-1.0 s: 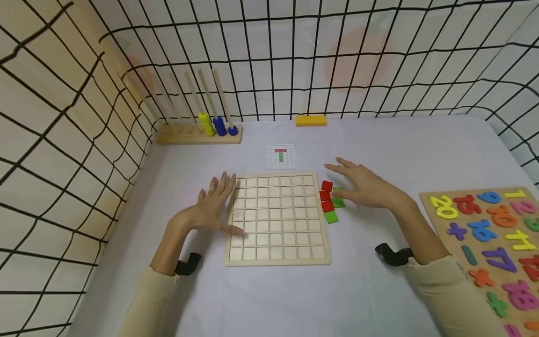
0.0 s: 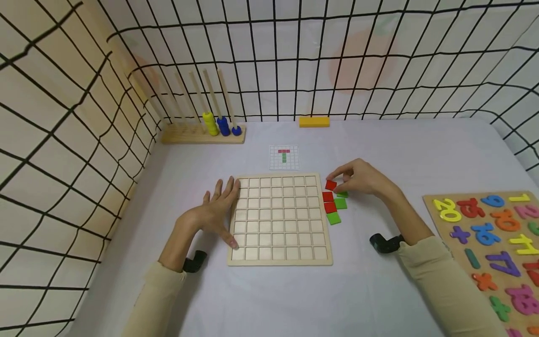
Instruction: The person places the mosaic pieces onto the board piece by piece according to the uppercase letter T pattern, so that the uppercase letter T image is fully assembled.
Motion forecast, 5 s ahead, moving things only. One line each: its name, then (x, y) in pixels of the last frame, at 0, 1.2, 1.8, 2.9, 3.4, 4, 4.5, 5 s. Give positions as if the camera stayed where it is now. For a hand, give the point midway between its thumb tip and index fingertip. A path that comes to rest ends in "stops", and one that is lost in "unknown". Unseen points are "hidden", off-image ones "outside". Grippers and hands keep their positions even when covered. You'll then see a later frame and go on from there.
red square tile: (331, 185) (332, 182) (303, 185) (288, 191) stops
right hand: (334, 186) (337, 184) (308, 186) (293, 192) (294, 188) (328, 187) (333, 194) (335, 192)

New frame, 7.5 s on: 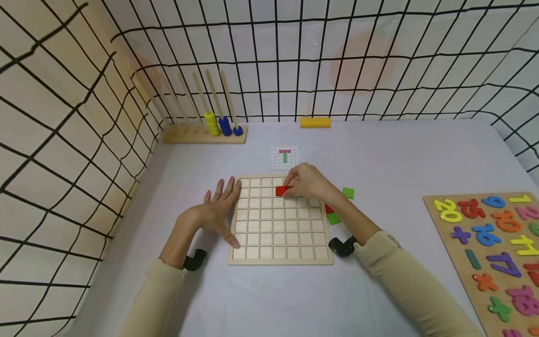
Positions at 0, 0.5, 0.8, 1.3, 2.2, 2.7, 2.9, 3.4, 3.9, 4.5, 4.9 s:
red square tile: (328, 210) (328, 210) (328, 210) (328, 210) (328, 210) (332, 207) (331, 205) (331, 202) (331, 191) (289, 188) (274, 188)
right hand: (288, 193) (286, 193) (285, 194) (284, 193) (340, 203) (338, 207) (338, 206) (338, 203) (337, 194) (295, 188) (280, 189)

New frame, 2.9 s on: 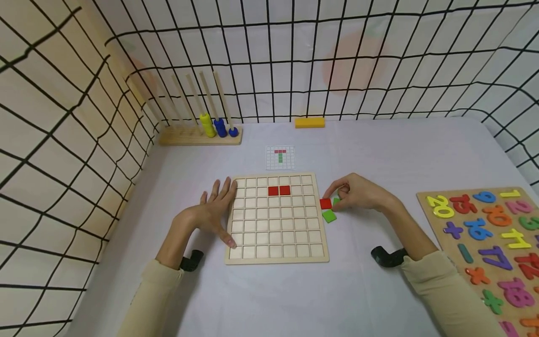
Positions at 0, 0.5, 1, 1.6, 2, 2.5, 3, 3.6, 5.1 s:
red square tile: (325, 203) (325, 201) (325, 190) (284, 187) (269, 187) (263, 189) stops
right hand: (333, 204) (332, 201) (331, 192) (290, 188) (275, 189) (270, 190) (268, 193) (267, 193) (342, 189)

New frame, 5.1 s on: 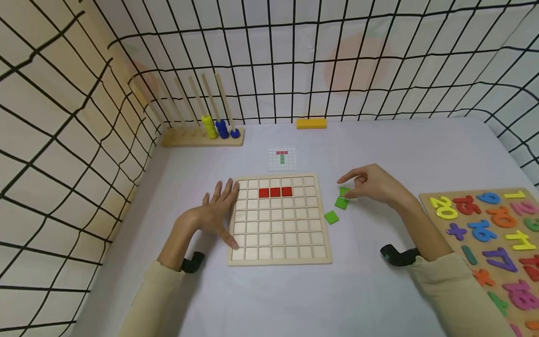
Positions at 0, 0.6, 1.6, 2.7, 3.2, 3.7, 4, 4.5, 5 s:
green square tile: (344, 191) (345, 192) (310, 191) (275, 202) stops
right hand: (345, 190) (351, 194) (317, 193) (281, 204) (281, 205) (308, 196) (334, 198) (346, 205) (345, 201)

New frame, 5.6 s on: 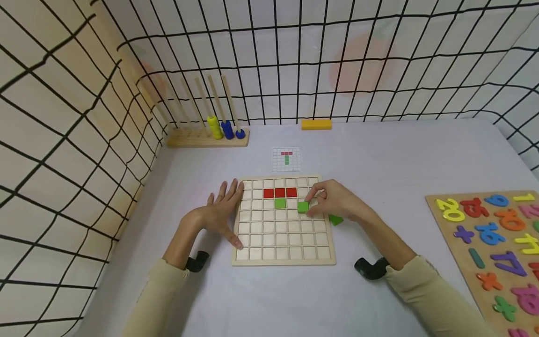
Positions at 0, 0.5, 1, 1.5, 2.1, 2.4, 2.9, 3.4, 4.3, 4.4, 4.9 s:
green square tile: (303, 207) (289, 211) (282, 214) stops
green square tile: (336, 219) (336, 219) (336, 219) (336, 219) (336, 219) (336, 219) (336, 219) (335, 218) (335, 217) (335, 216) (307, 213)
right hand: (310, 209) (296, 214) (289, 216) (286, 216) (296, 207) (325, 205) (343, 215) (343, 218) (343, 218) (343, 217) (314, 215)

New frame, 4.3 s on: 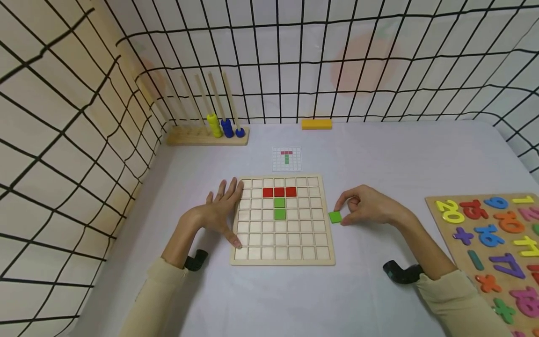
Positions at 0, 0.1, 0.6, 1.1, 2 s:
green square tile: (335, 217) (335, 216) (307, 213) (281, 224) (279, 226)
right hand: (343, 218) (343, 217) (314, 215) (288, 226) (286, 229)

